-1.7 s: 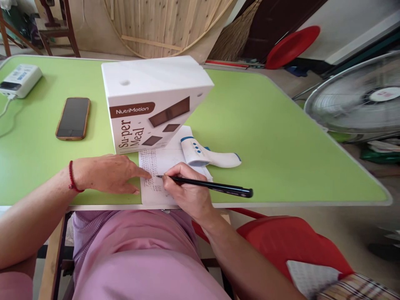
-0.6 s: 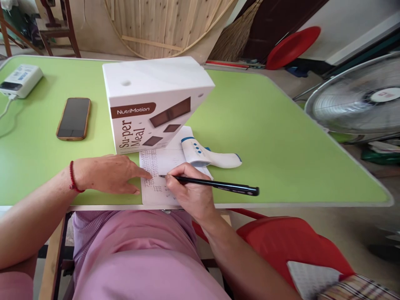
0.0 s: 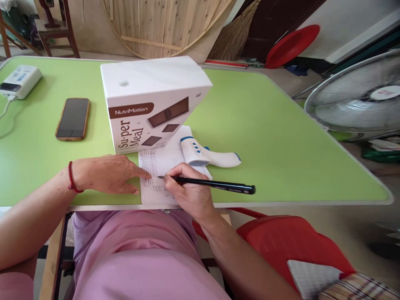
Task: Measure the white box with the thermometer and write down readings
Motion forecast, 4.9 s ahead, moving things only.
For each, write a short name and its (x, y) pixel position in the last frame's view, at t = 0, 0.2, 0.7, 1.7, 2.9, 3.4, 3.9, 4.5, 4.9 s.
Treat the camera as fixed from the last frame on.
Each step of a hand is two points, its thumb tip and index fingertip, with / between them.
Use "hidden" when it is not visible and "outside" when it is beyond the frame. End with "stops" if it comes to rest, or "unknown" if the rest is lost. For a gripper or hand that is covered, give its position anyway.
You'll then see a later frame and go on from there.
white Super Meal box: (151, 108) (151, 108) (151, 108) (147, 111) (148, 128) (153, 137) stops
white and blue infrared thermometer: (206, 155) (206, 155) (206, 155) (206, 155) (201, 148) (220, 179) (184, 170) stops
black pen: (207, 182) (208, 183) (212, 187) (160, 180) (169, 164) stops
left hand: (134, 190)/(149, 179) (134, 190)/(150, 179) (139, 188)/(144, 186) (142, 142)/(139, 113) (138, 148)/(141, 123) (139, 158)/(147, 127) (140, 162)/(145, 146) (139, 162)/(143, 145) (139, 161)/(145, 139)
right hand: (167, 177)/(170, 183) (168, 176)/(170, 183) (172, 169)/(172, 170) (177, 167)/(164, 155) (201, 158)/(199, 144) (179, 196)/(180, 174) (152, 187)/(150, 176) (150, 190)/(155, 181) (150, 189)/(158, 191)

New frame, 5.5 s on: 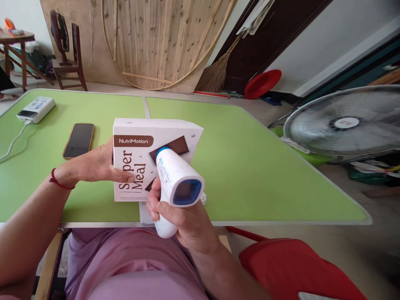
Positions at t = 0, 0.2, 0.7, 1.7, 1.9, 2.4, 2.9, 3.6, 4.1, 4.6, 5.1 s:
white Super Meal box: (152, 160) (152, 160) (153, 160) (140, 132) (140, 132) (143, 127) stops
white and blue infrared thermometer: (175, 188) (174, 189) (186, 190) (187, 171) (201, 177) stops
black pen: (167, 183) (167, 183) (167, 183) (167, 183) (167, 183) (182, 183) (213, 200) (211, 211) stops
left hand: (139, 181)/(146, 160) (138, 182)/(149, 160) (138, 182)/(147, 162) (127, 155)/(121, 127) (129, 155)/(123, 130) (143, 170)/(144, 171) (133, 202)/(155, 200) (136, 204)/(156, 201) stops
right hand: (149, 206)/(156, 210) (148, 207)/(157, 212) (160, 210)/(167, 195) (192, 178)/(179, 167) (169, 179)/(161, 172) (183, 181)/(171, 167) (186, 183)/(172, 178) (169, 198)/(172, 205) stops

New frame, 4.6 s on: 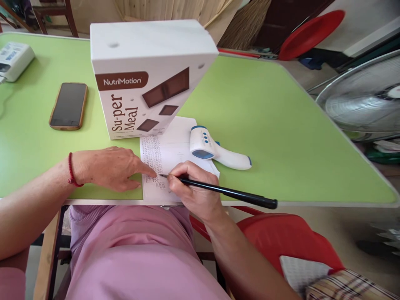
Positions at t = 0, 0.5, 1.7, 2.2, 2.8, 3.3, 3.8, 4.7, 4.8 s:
black pen: (219, 189) (219, 189) (219, 190) (224, 188) (221, 188) (223, 189) (222, 189) (191, 180) (178, 174)
right hand: (171, 177)/(174, 185) (173, 175)/(175, 184) (173, 175)/(177, 185) (175, 174)/(177, 183) (174, 174)/(178, 184) (175, 174)/(179, 183) (174, 175)/(179, 185) (190, 162)/(177, 152) (192, 165)/(177, 145)

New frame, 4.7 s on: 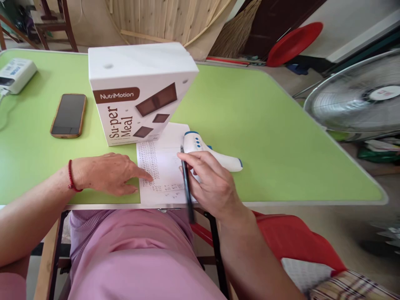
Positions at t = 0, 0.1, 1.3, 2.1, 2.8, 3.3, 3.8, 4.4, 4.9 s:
white Super Meal box: (139, 96) (139, 96) hidden (156, 136) (157, 143) stops
white and blue infrared thermometer: (209, 151) (209, 151) (209, 151) (206, 155) hidden (196, 182) (193, 177) (195, 177) (191, 176)
black pen: (187, 184) (174, 179) (180, 159) hidden hidden hidden hidden hidden hidden
right hand: (185, 167)/(172, 157) (187, 170)/(172, 151) (170, 171)/(168, 166) (202, 163)/(195, 152) (246, 216)/(217, 170) (164, 195)/(157, 174) (157, 192)/(163, 194) (161, 195)/(160, 186) (155, 194)/(162, 190)

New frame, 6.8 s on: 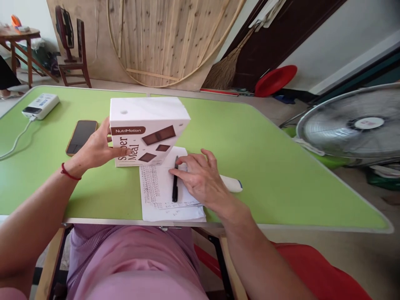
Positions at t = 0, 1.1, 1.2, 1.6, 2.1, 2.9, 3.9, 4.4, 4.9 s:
black pen: (176, 179) (216, 201) (217, 205) (211, 211) (209, 211) (210, 209) stops
left hand: (132, 152)/(127, 126) (147, 198)/(151, 201) (147, 199)/(149, 203) (146, 199)/(146, 206) (146, 200)/(151, 205) (146, 202)/(154, 203) stops
right hand: (183, 168)/(170, 172) (175, 194)/(175, 195) (174, 197)/(175, 198) (170, 199)/(173, 206) (169, 199)/(172, 205) (170, 199)/(173, 206) stops

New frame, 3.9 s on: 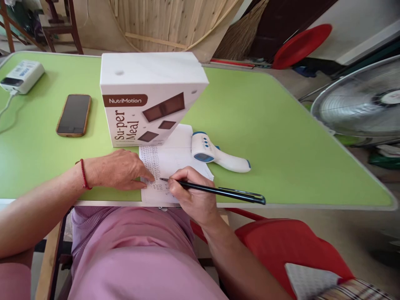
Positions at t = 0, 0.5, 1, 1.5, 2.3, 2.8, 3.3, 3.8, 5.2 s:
white Super Meal box: (149, 101) (149, 101) (149, 101) (149, 101) (149, 101) (149, 101) (149, 101) (149, 101) (162, 147)
white and blue infrared thermometer: (216, 155) (216, 155) (216, 155) (216, 155) (216, 155) (216, 155) (216, 155) (208, 151) hidden
black pen: (212, 190) (211, 190) (213, 190) (214, 189) (211, 189) (246, 203) (187, 150) (177, 154) hidden
right hand: (170, 179)/(174, 187) (170, 180)/(173, 188) (172, 179)/(175, 187) (173, 179)/(176, 187) (171, 179)/(174, 187) (195, 167)/(193, 166) (202, 144)/(184, 129) (212, 163)/(205, 146) (223, 208)/(196, 171)

